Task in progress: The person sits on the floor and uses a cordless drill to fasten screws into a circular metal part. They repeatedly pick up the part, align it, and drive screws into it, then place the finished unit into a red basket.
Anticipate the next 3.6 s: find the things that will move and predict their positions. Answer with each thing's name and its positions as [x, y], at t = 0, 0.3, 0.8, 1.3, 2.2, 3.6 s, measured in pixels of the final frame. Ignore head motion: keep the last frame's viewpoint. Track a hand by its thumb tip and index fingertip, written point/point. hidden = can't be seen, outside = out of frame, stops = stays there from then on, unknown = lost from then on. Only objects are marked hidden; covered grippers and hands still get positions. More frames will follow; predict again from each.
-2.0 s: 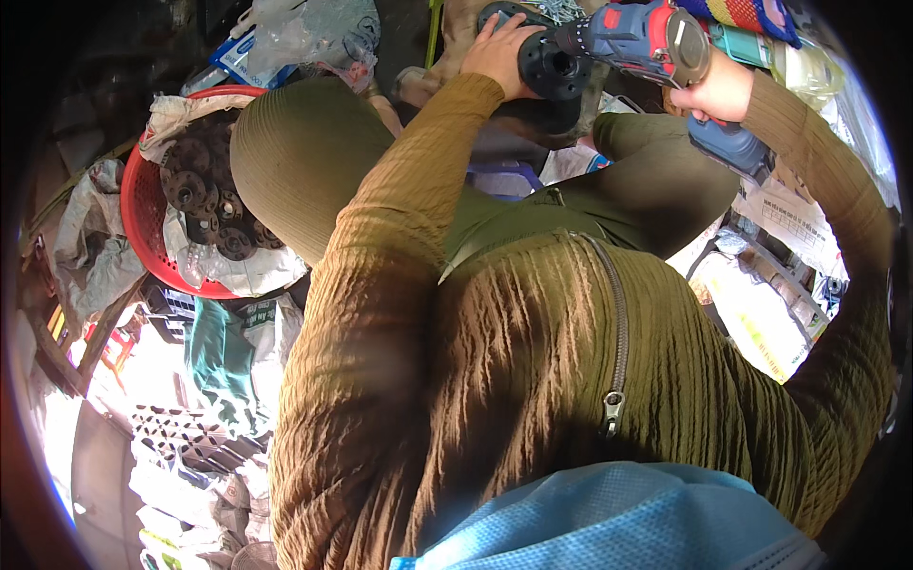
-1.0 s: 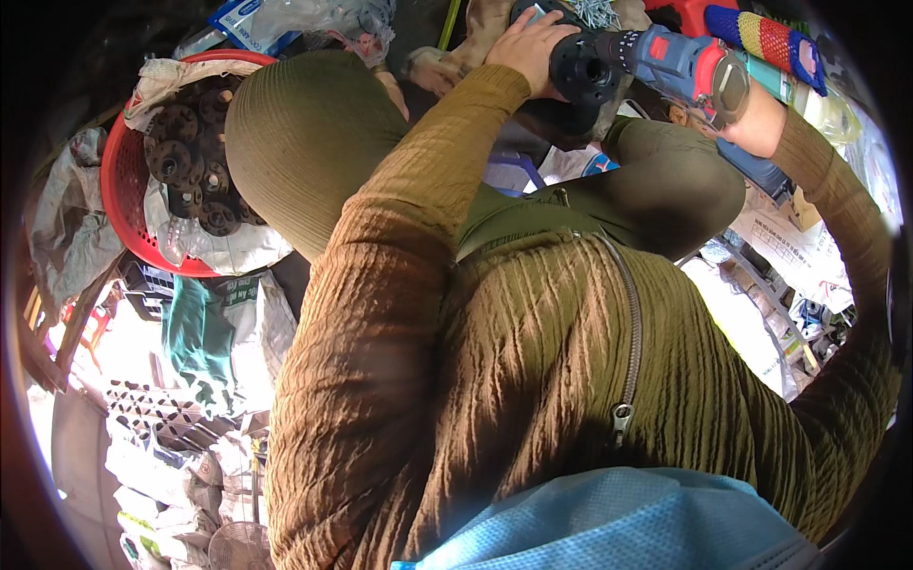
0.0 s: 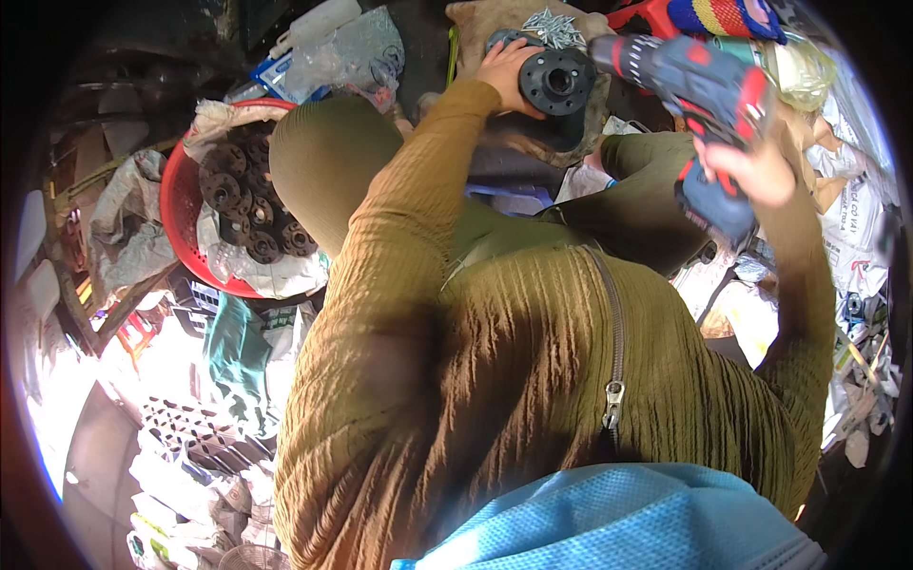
blue and red cordless drill: [706, 97] [743, 210] [745, 219] [725, 192] [727, 186] [708, 141]
small silver screw: hidden hidden hidden [613, 67] [604, 61] [592, 96]
left hand: [537, 107]/[547, 54] [527, 28]/[524, 22] [540, 26]/[533, 19] [600, 55]/[606, 61] [588, 53]/[596, 60] [590, 99]/[588, 89]
right hand: [701, 147]/[690, 129] [723, 261]/[709, 209] [718, 265]/[709, 218] [690, 235]/[686, 186] [689, 233]/[683, 182] [704, 197]/[691, 176]

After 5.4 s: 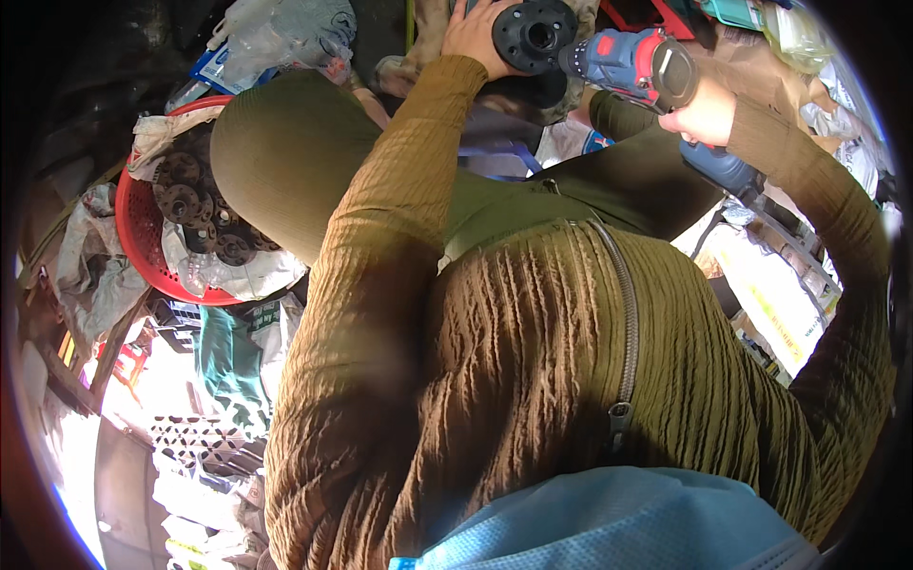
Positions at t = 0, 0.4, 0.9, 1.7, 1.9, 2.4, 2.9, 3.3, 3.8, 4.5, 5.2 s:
blue and red cordless drill: [642, 71] [650, 71] [724, 177] [730, 154] [734, 160] [736, 156] [711, 77] [663, 50] [628, 33] [616, 42] [640, 63]
black square housing with attached disc: [535, 43] [538, 40] [560, 60] [560, 60] [560, 60] [560, 60] [560, 60] [532, 46] [525, 44] [519, 40] [528, 37]
left hand: [539, 60]/[527, 2] [527, 66]/outside outside outside/[582, 6] [574, 2]/[586, 12] [579, 0]/[589, 7] [459, 2]/outside [543, 59]/outside [543, 56]/outside [539, 55]/outside [535, 54]/outside
right hand: [667, 122]/[664, 108] [669, 138]/[654, 111] [701, 233]/[698, 211] [693, 203]/[691, 168] [692, 207]/[690, 172] [693, 206]/[687, 145] [691, 136]/[683, 122] [665, 114]/[662, 110] [656, 98]/[627, 66] [640, 94]/[635, 87] [654, 128]/[646, 105]

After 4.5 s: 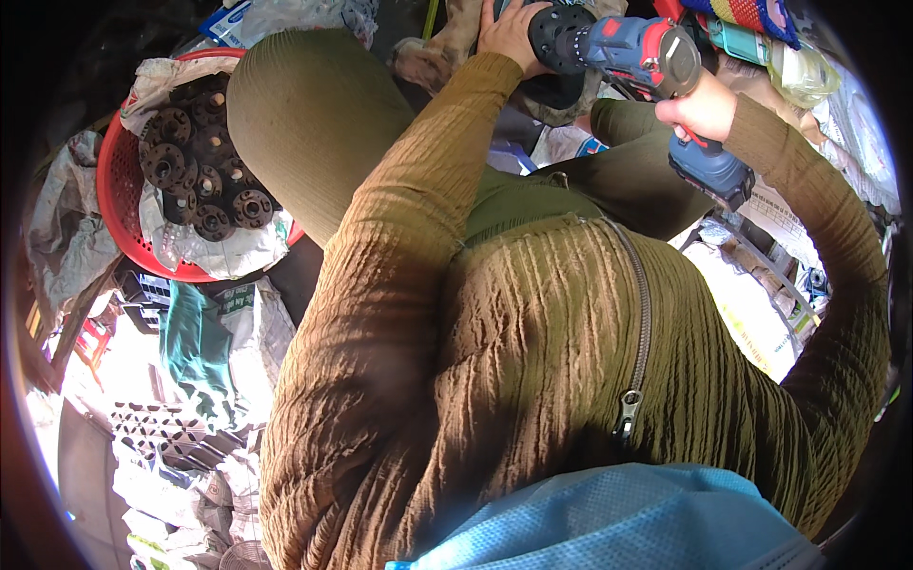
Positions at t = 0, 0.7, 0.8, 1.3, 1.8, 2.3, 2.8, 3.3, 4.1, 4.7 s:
blue and red cordless drill: [645, 60] [668, 82] [706, 143] [595, 211] stops
black square housing with attached disc: [556, 43] [562, 42] [569, 43] [635, 81] [796, 241] [739, 226] [692, 210] [745, 276] [651, 214] [663, 188]
left hand: [558, 62]/[555, 5] [553, 61]/[545, 0] [547, 57]/[543, 1] [550, 59]/[584, 14] [771, 193]/[812, 189] [780, 221]/[779, 221] [726, 200]/[734, 202] [735, 224]/[738, 222] [680, 160]/[733, 149] outside
right hand: [660, 110]/[654, 103] [673, 141]/[666, 120] [690, 205]/[685, 176] [650, 257]/[655, 218] [763, 212]/[761, 194] [727, 227]/[722, 209] [677, 218]/[676, 206] [710, 235]/[708, 222] [633, 200]/[631, 198] [672, 183]/[668, 179]

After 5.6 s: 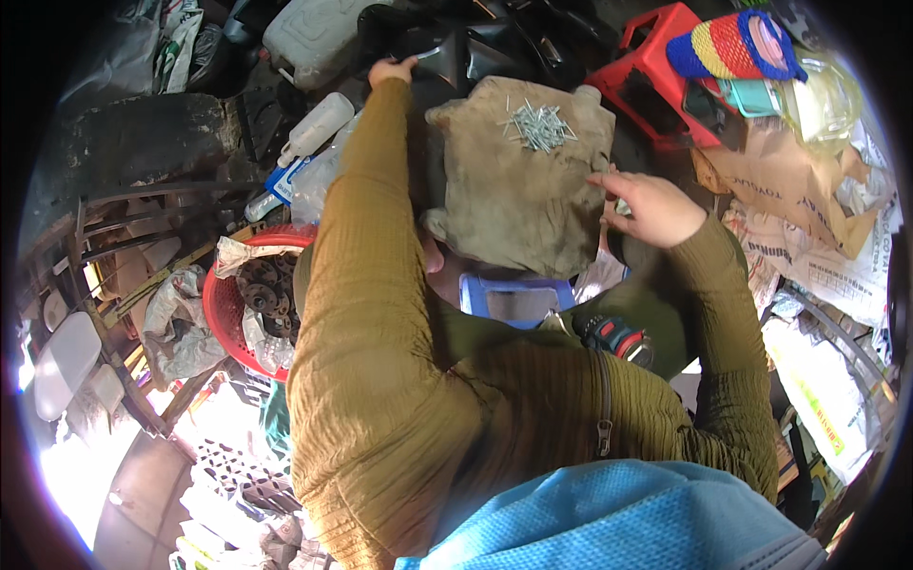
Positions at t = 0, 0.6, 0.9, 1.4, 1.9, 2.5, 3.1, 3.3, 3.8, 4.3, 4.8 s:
black square plastic housing: [449, 60] [544, 219] [544, 219] [530, 219] [530, 219] [530, 219] [530, 219] [530, 219] [530, 219] [540, 218] [539, 218]
round black flange with holes: hidden hidden hidden hidden hidden hidden [552, 249] [560, 279] [569, 197] [615, 183] [613, 194]
left hand: [418, 58]/[392, 61] [530, 232]/[547, 205] [531, 230]/[552, 187] [323, 195]/[321, 192] [292, 277]/[290, 289] [350, 268]/[324, 265] [504, 199]/[491, 157] [532, 247]/[526, 217] [503, 199]/[508, 158] [535, 231]/[542, 191] [526, 222]/[544, 190]
right hand: [614, 213]/[599, 178] [638, 171]/[636, 132] [636, 178]/[628, 139] [630, 187]/[616, 149] [642, 176]/[628, 145] [620, 176]/[608, 145] [608, 191]/[578, 157] [570, 238]/[560, 227] [600, 171]/[585, 159] [648, 138]/[633, 129] [646, 142]/[628, 130]

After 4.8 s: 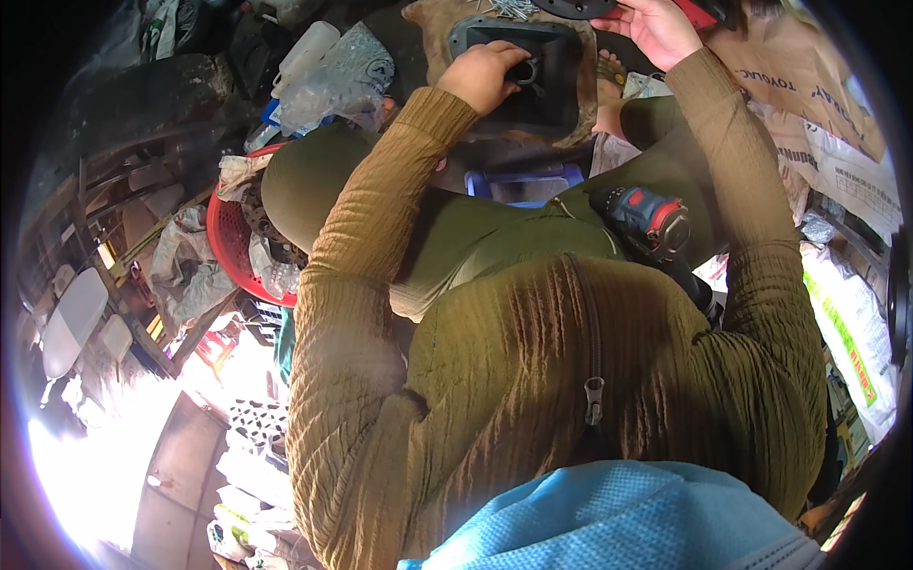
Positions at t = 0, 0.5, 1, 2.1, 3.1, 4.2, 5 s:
blue and red cordless drill: [649, 222] [649, 222] [649, 222] [691, 219] [785, 189] [675, 58] [622, 33]
round black flange with holes: [573, 6] [528, 90] [522, 71] [518, 86] [518, 86] [527, 68] [521, 69]
left hand: [513, 88]/[527, 54] [481, 56]/[486, 48] [489, 56]/[485, 48] outside [553, 54]/[546, 43] [548, 99]/[517, 21] [548, 99]/[515, 28]
right hand: outside [557, 69]/[542, 66] [549, 64]/[545, 59] [686, 286]/[684, 238] [741, 250]/[737, 219] [684, 101]/[666, 70] [649, 69]/[656, 63]

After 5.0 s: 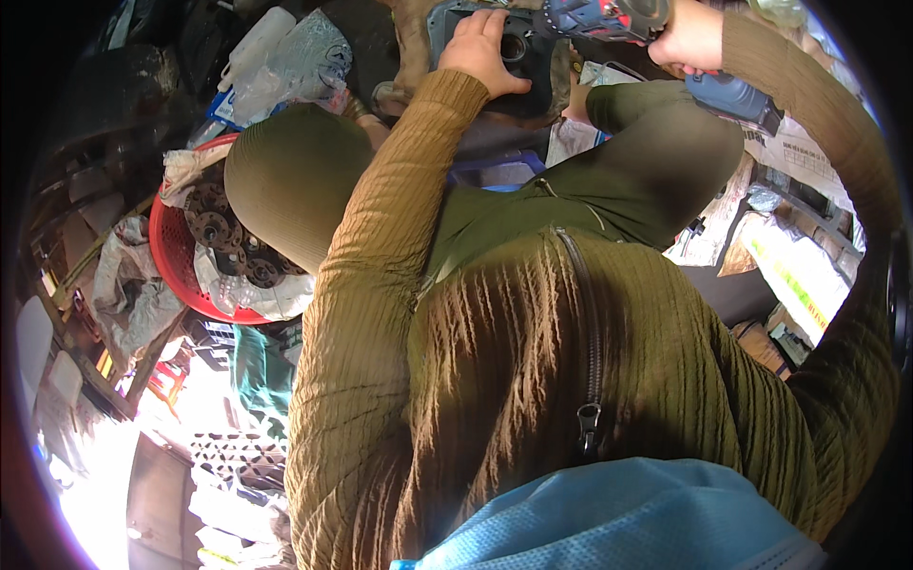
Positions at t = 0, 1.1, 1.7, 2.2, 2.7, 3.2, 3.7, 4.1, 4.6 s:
blue and red cordless drill: [621, 20] [648, 16] [759, 178] [757, 148] [748, 121] [757, 99] [742, 64] [655, 24] outside
small silver screw: hidden hidden hidden outside [570, 19] [563, 14] [555, 10] [517, 26] hidden
left hand: [526, 81]/[498, 11] [527, 83]/[501, 13] outside outside [557, 25]/[559, 10] [552, 30]/[555, 8] [539, 11]/[535, 3] [470, 80]/[466, 6] [512, 82]/[498, 16]
right hand: [645, 54]/[649, 49] [670, 78]/[684, 84] [734, 231]/[718, 174] [734, 209]/[714, 151] [721, 191]/[712, 172] [737, 170]/[728, 163] [734, 137]/[738, 155] [681, 85]/[671, 72] [638, 46]/[594, 15]

